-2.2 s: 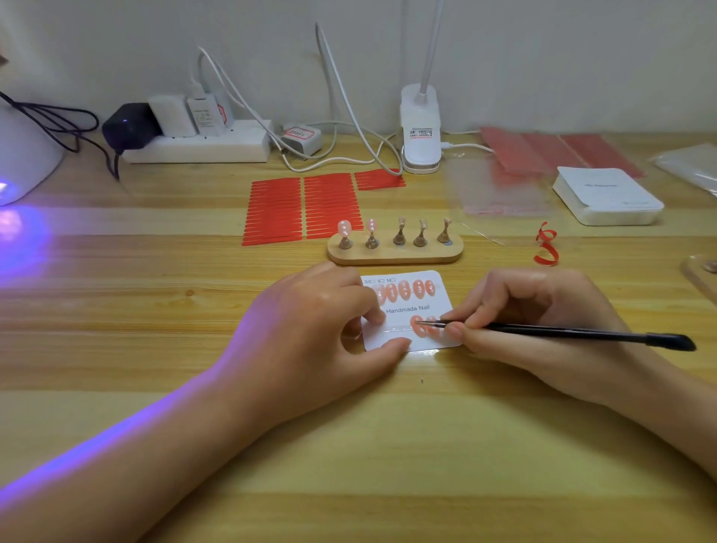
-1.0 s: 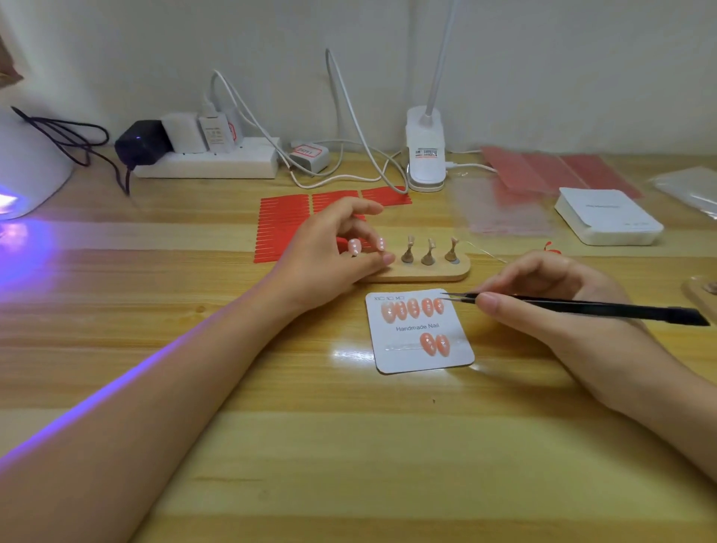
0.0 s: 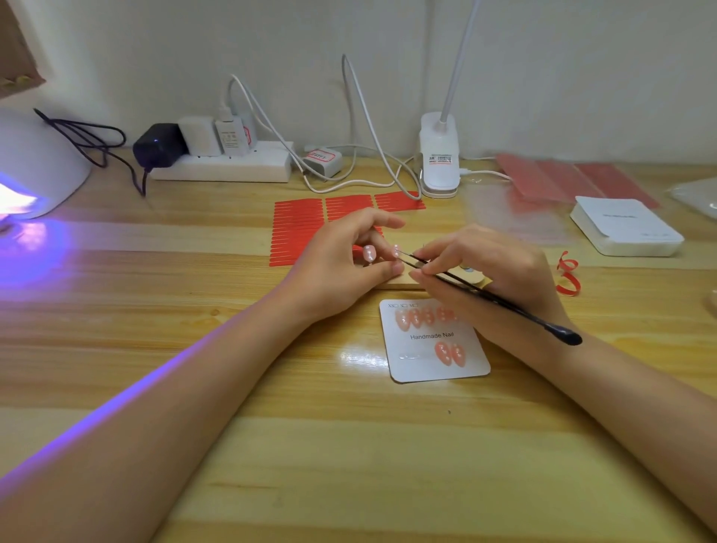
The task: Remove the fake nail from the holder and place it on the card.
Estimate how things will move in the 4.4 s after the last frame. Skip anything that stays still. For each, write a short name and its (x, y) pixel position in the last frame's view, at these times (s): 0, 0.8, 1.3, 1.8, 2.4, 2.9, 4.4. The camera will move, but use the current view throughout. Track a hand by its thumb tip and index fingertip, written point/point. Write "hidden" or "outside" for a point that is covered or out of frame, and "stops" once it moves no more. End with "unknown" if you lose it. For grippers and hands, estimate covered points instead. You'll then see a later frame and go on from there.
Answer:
black tweezers: (488, 296) (516, 256) (496, 286) (489, 274) (491, 271) (532, 248) hidden
pink fake nail: (395, 251) (395, 251) (395, 251) (396, 248) (401, 238) (430, 219) hidden
right hand: (416, 262)/(422, 267) (432, 236)/(448, 238) (414, 262)/(424, 267) (412, 253)/(419, 254) (421, 243)/(419, 243) (447, 218)/(456, 217) unknown

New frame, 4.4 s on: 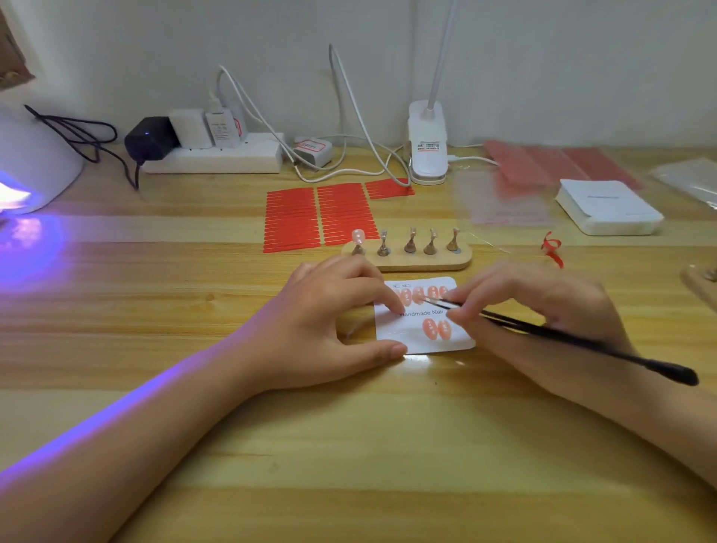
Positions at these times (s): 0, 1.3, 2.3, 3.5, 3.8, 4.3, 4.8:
black tweezers: hidden hidden (565, 289) (557, 294) (546, 295) (543, 292) (547, 285)
white nail display card: hidden hidden (456, 355) (450, 337) stops
pink fake nail: hidden (413, 335) (436, 330) (420, 328) (420, 330) (419, 328) (425, 315)

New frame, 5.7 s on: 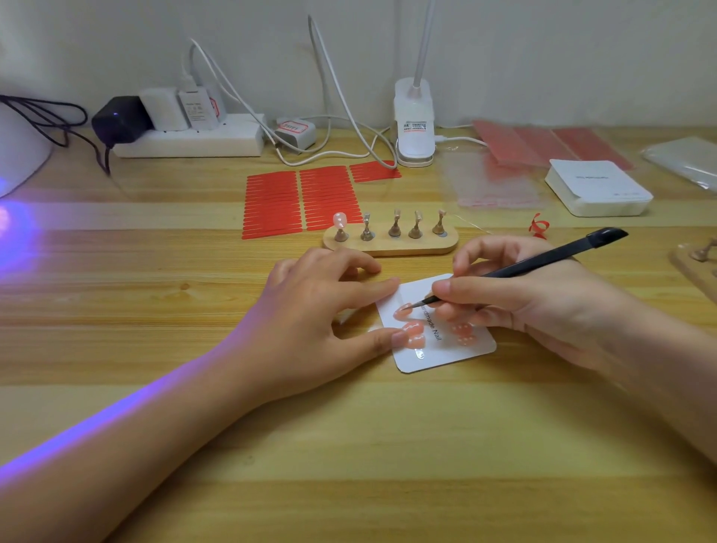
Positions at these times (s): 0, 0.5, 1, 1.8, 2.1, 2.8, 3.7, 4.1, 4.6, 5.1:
black tweezers: (519, 270) (526, 271) (573, 250) (586, 273) (625, 254) (488, 338) (497, 323) (491, 330) (486, 337) (518, 309)
white nail display card: (434, 322) (435, 322) (425, 316) (431, 307) (423, 301) stops
pink fake nail: (403, 311) (406, 310) (397, 308) (416, 322) (410, 315) (409, 315) (415, 303) (415, 314) stops
pink fake nail: (413, 329) (413, 329) (407, 326) (439, 322) (431, 314) stops
left hand: (413, 334)/(415, 281) (419, 340)/(414, 280) (414, 339)/(390, 302) (415, 339)/(407, 309) (409, 334)/(401, 300) stops
right hand: (442, 298)/(453, 274) (443, 307)/(448, 284) (477, 252)/(485, 250) (517, 202)/(455, 244) (630, 184)/(492, 240) (409, 329)/(415, 304) (414, 306)/(420, 281) (410, 319)/(419, 296) (407, 327)/(420, 304) (425, 294)/(447, 278)

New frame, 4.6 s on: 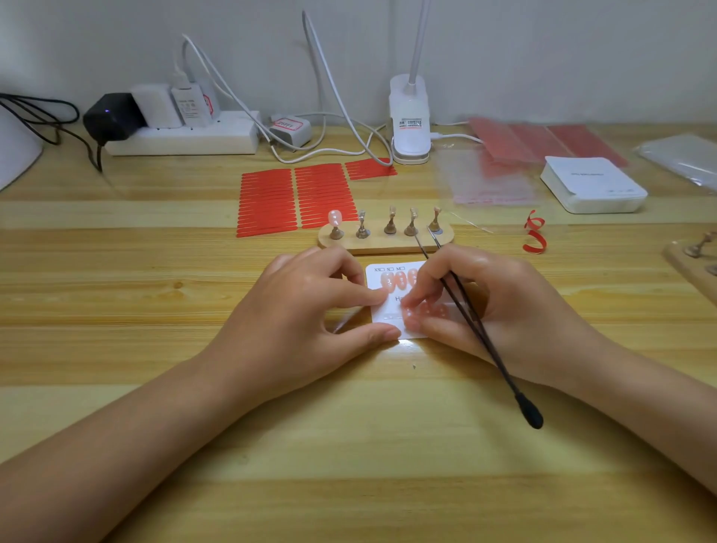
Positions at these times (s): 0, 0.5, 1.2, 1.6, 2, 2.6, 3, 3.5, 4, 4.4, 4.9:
black tweezers: (482, 334) (513, 306) (481, 333) (494, 318) (563, 256) (521, 264) (514, 261) (516, 266) stops
pink fake nail: (409, 315) (408, 315) (408, 314) (409, 316) (396, 313) stops
pink fake nail: (427, 312) (427, 312) (427, 312) (427, 312) (414, 320) (410, 322) (410, 322) (409, 322) (407, 315) (403, 318) (404, 320)
left hand: (405, 330)/(396, 301) (405, 329)/(398, 297) (406, 331)/(397, 300) (404, 330)/(397, 297) (380, 300)/(399, 280) (427, 351)/(413, 268) (432, 357)/(418, 269) stops
right hand: (402, 325)/(415, 301) (420, 292)/(442, 275) (401, 323)/(422, 304) (405, 299)/(430, 282) (485, 241)/(446, 268) (447, 267)/(451, 276) (446, 264)/(444, 269) (444, 265)/(446, 270) (450, 263)/(452, 272) (447, 266)/(448, 274) (445, 266)/(444, 274)

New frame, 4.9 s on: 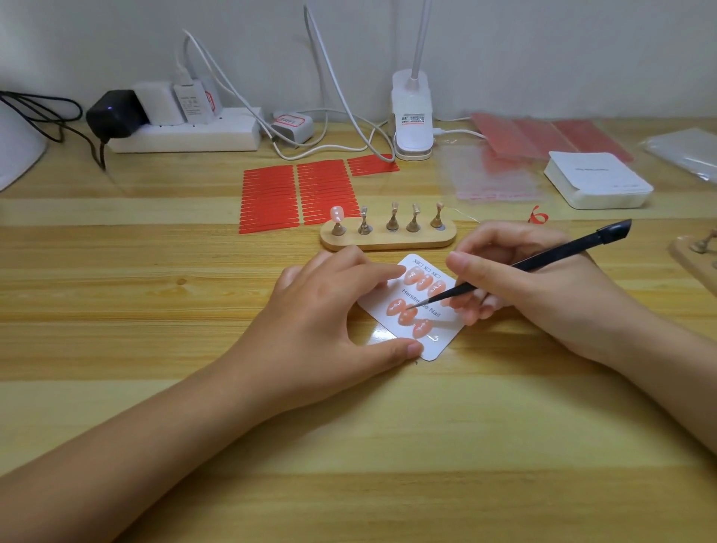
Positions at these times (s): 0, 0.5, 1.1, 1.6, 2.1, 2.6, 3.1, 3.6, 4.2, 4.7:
black tweezers: (521, 266) (529, 271) (526, 267) (528, 273) (534, 275) (548, 269) (546, 264) (547, 279) (549, 291) (547, 290)
white nail display card: (416, 307) (415, 307) (417, 307) (416, 307) (418, 304) (410, 292) (417, 300) stops
left hand: (431, 351)/(420, 268) (432, 349)/(420, 268) (430, 350)/(419, 267) (432, 350)/(418, 270) (429, 351)/(415, 279) (420, 340)/(373, 318) (390, 321)/(387, 326) (392, 325)/(388, 300) (388, 325)/(382, 300) (385, 329)/(380, 299)
right hand: (447, 261)/(447, 270) (447, 270)/(449, 277) (457, 256)/(456, 266) (451, 262)/(454, 274) (450, 267)/(451, 278) (462, 246)/(463, 271) (469, 264)/(468, 286) (464, 280)/(470, 302) (447, 286)/(475, 312) (449, 286)/(477, 313)

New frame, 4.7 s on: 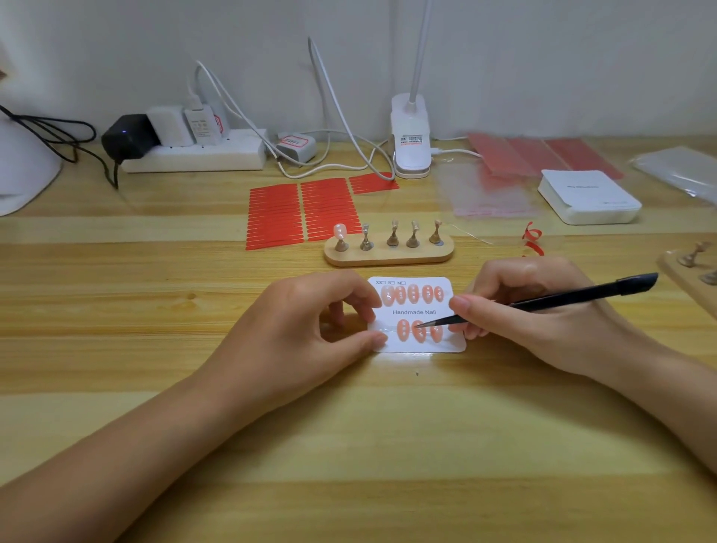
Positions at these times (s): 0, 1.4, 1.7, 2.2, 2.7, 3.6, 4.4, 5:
black tweezers: (538, 303) (407, 162) (397, 167) (392, 173) (395, 172) (399, 177) (394, 160) (416, 201)
left hand: (386, 342)/(381, 312) (351, 242)/(341, 242) (352, 240)/(342, 241) (353, 239)/(342, 241) (354, 237)/(344, 241) (354, 239)/(344, 238) (354, 238)/(343, 240) (349, 242)/(337, 256)
right hand: (446, 300)/(474, 326) (353, 181)/(374, 189) (353, 189)/(373, 193) (353, 199)/(366, 194) (354, 196)/(364, 189) (359, 193)/(367, 191) (348, 197)/(356, 185) (339, 214)/(333, 220)

